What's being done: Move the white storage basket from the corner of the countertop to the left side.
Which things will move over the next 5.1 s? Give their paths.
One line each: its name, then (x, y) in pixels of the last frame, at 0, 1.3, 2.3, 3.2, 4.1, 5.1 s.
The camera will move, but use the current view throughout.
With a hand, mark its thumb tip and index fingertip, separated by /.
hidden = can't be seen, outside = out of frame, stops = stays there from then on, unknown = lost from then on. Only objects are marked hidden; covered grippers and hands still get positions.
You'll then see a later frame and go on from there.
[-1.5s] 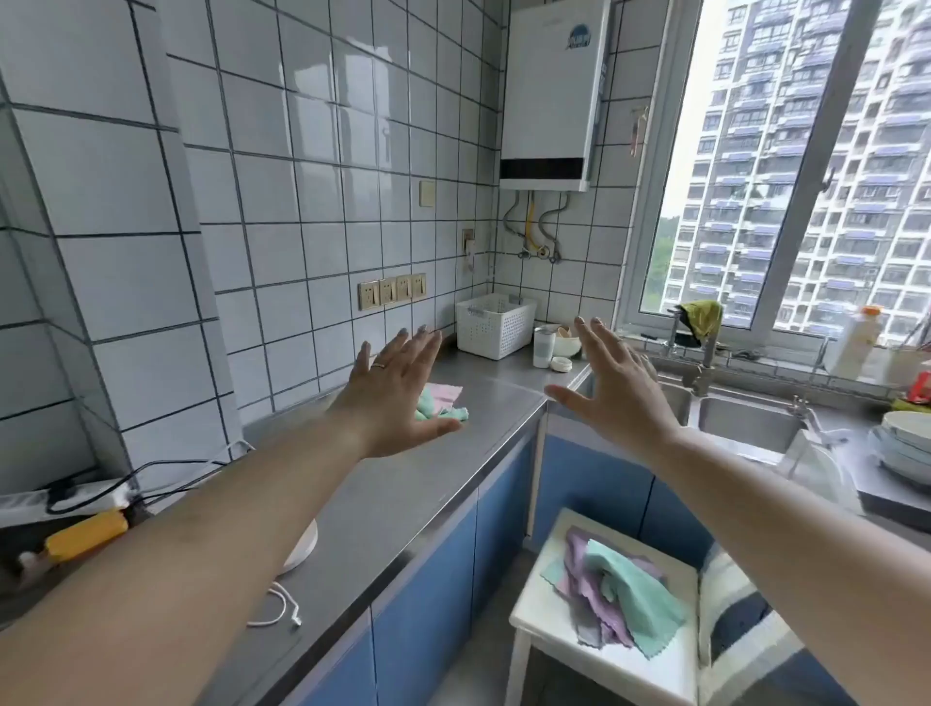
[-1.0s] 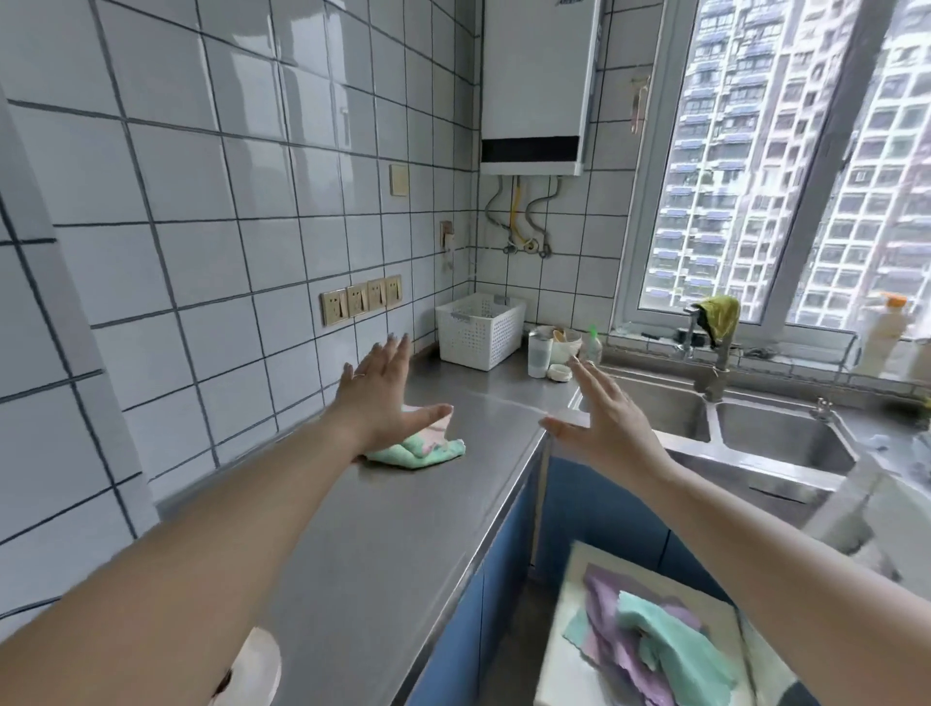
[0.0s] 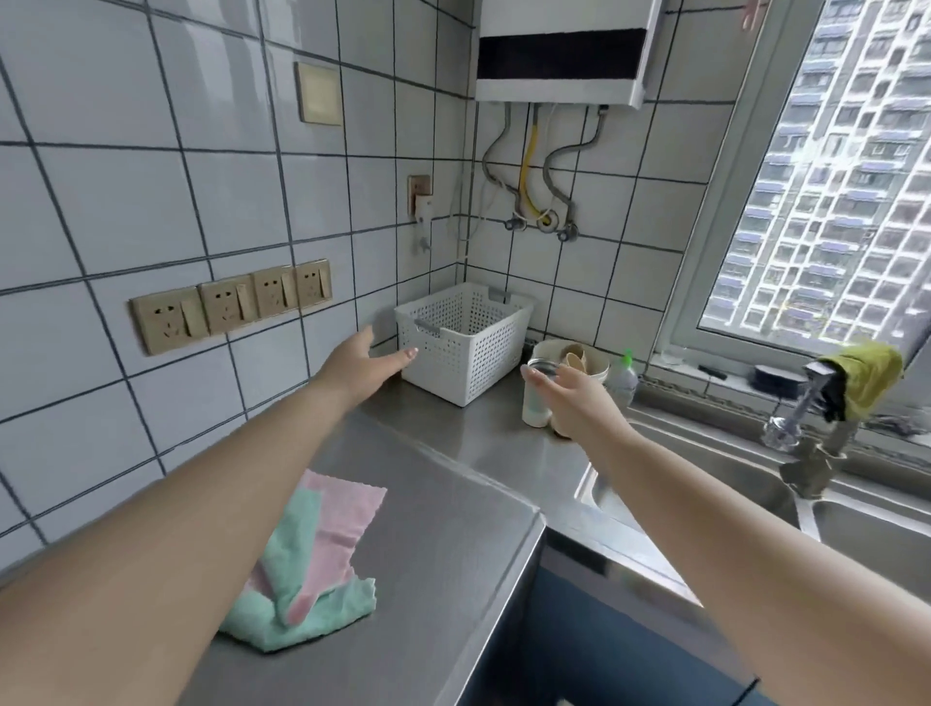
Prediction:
white perforated storage basket: (464, 342) (459, 337) (441, 427) outside outside outside
left hand: (417, 346)/(371, 322) (413, 315)/(409, 313) (309, 439)/(328, 389) unknown
right hand: (517, 363)/(537, 389) (479, 346)/(482, 345) (545, 466)/(524, 399) outside outside outside

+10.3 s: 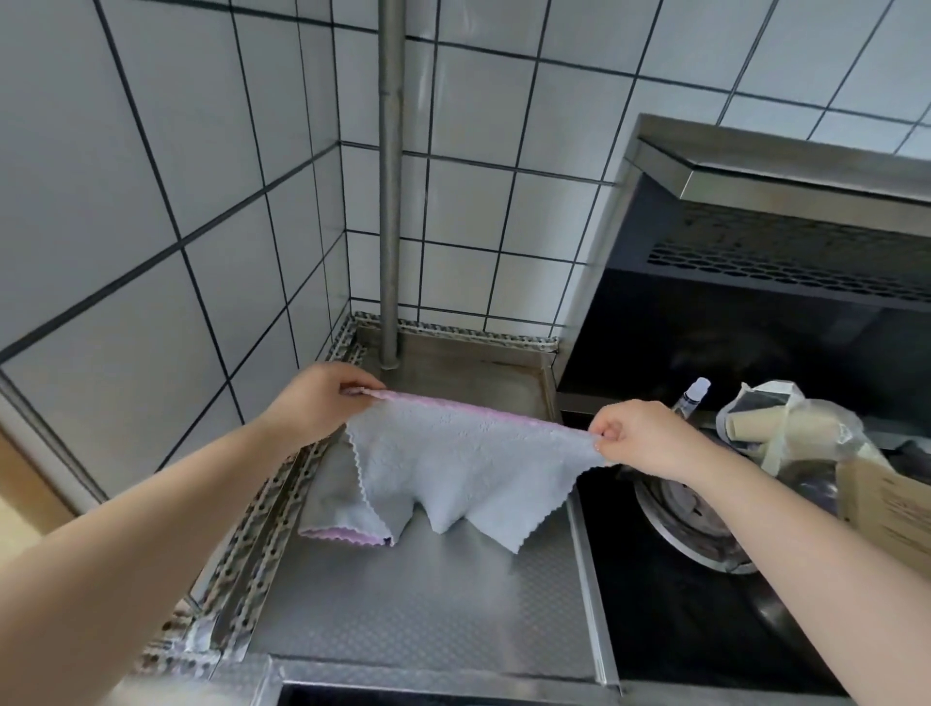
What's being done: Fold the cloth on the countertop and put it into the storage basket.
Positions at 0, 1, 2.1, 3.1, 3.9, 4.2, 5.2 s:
pink and grey two-sided cloth: (468, 463) (496, 584) (488, 619) (486, 620) (479, 623) (478, 634) (508, 631)
left hand: (374, 394)/(385, 388) (385, 574)/(386, 592) (383, 570)/(370, 580) (486, 633)/(473, 595) (448, 686)/(455, 697) (458, 684)/(456, 699) (458, 579)/(454, 568)
right hand: (600, 443)/(588, 445) (606, 556)/(601, 558) (569, 548)/(570, 557) (494, 623)/(487, 583) (486, 571)/(477, 571) (493, 578)/(480, 582) (559, 624)/(558, 632)

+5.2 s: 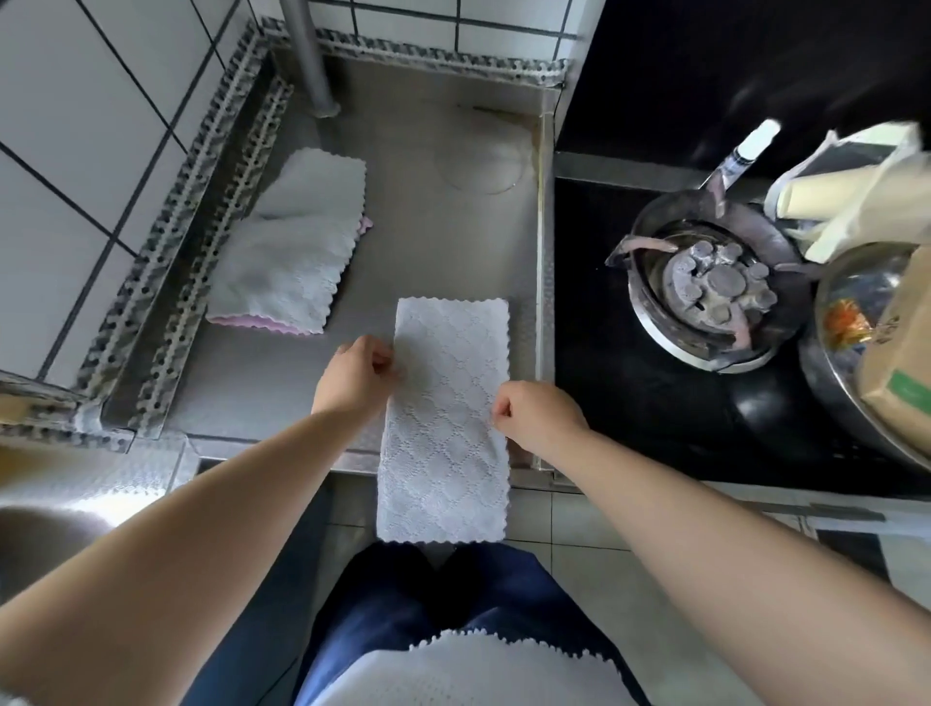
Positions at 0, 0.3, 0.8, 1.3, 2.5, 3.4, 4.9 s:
pink and grey two-sided cloth: (447, 419) (447, 419) (447, 419) (457, 365) (453, 338) (453, 338) (164, 408)
left hand: (394, 370)/(391, 359) (368, 490)/(416, 433) (368, 487)/(418, 437) (411, 373)/(393, 389) (434, 349)/(444, 326) (400, 345)/(389, 319) (213, 356)/(217, 326)
right hand: (502, 416)/(499, 422) (514, 486)/(470, 441) (509, 488)/(472, 454) (503, 364)/(521, 391) (453, 336)/(461, 294) (491, 355)/(503, 317) (303, 361)/(296, 347)

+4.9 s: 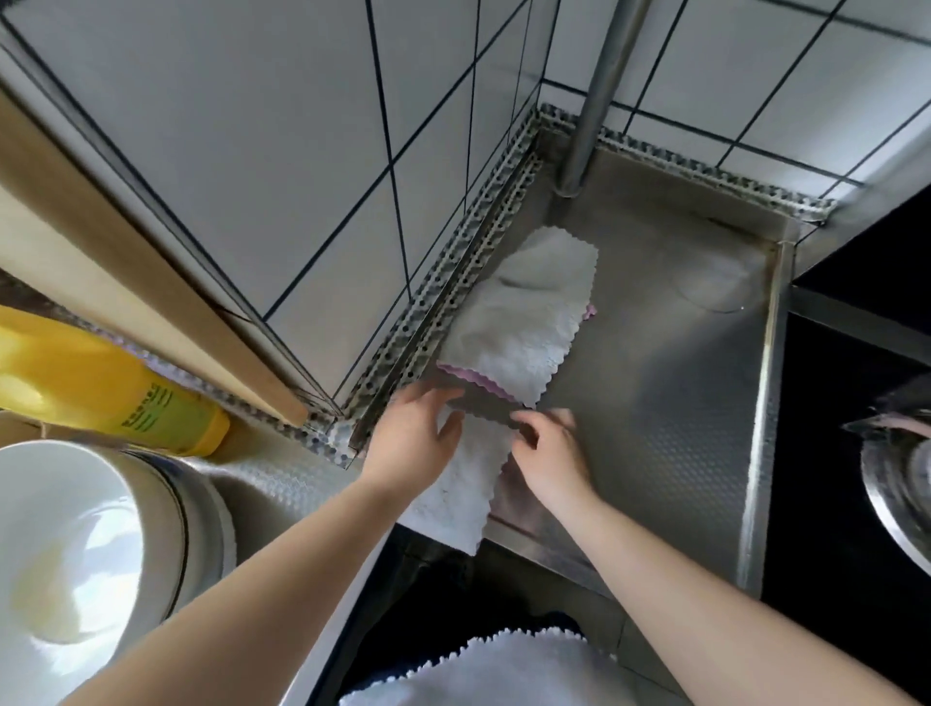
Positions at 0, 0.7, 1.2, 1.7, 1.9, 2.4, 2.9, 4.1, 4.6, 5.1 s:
pink and grey two-sided cloth: (458, 477) (445, 448) stops
pink and grey two-sided cloth: (522, 316) (538, 313) (653, 293) (717, 295) (705, 286) (739, 259) (646, 427) (631, 399) stops
left hand: (455, 411)/(461, 382) (486, 355)/(499, 323) (588, 253)/(602, 229) (658, 116)/(641, 133) (619, 110)/(630, 113) (627, 166)/(622, 173) (546, 376)/(539, 384) (564, 322)/(553, 331) (619, 417)/(627, 379) (614, 388)/(585, 331)
right hand: (517, 433)/(508, 415) (554, 357)/(545, 335) (781, 280)/(746, 263) outside outside outside (784, 467)/(779, 479) (746, 391)/(747, 404) (622, 414)/(639, 377) (677, 418)/(696, 392)

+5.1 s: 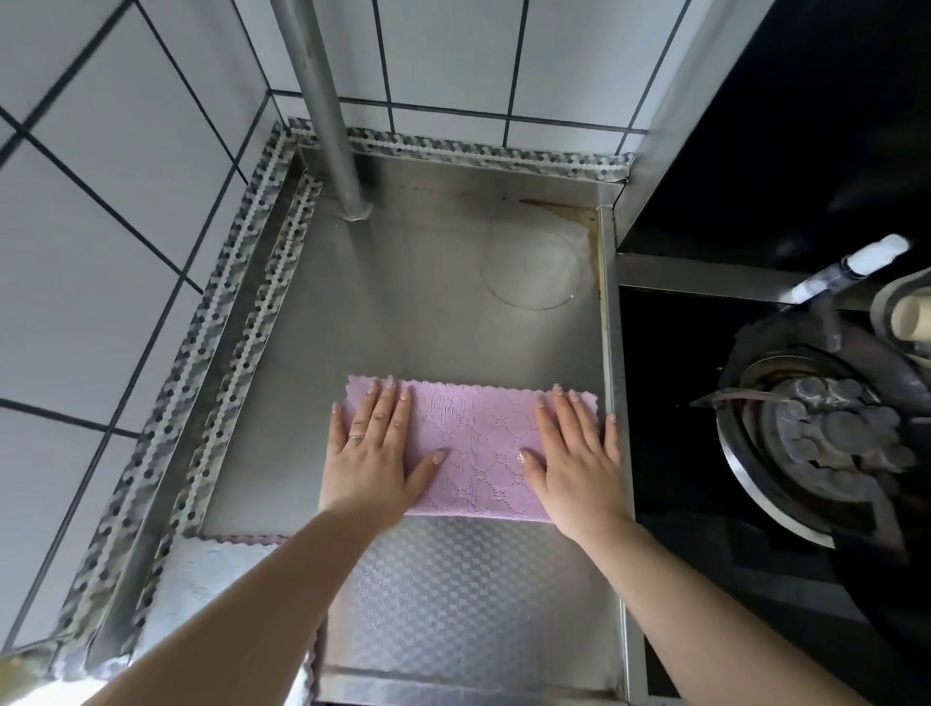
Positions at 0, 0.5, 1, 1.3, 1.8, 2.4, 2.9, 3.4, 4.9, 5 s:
pink and grey two-sided cloth: (471, 448) (457, 447) (460, 516) (455, 590) (456, 596) (468, 553) (476, 507) (473, 511) (467, 519) (462, 528)
left hand: (441, 449)/(400, 386) (471, 524)/(486, 514) (381, 565)/(396, 560) (370, 615)/(385, 618) outside/(427, 612) (406, 600)/(398, 609) (424, 510)/(415, 506) (412, 511)/(389, 487) (411, 520)/(421, 520) (409, 529)/(420, 516)
right hand: (526, 452)/(544, 410) (507, 445)/(484, 432) (531, 505)/(498, 489) (527, 605)/(502, 583) outside/(490, 627) (524, 595)/(545, 643) (534, 496)/(544, 529) (528, 482)/(546, 492) (527, 528)/(526, 503) (521, 531)/(519, 513)

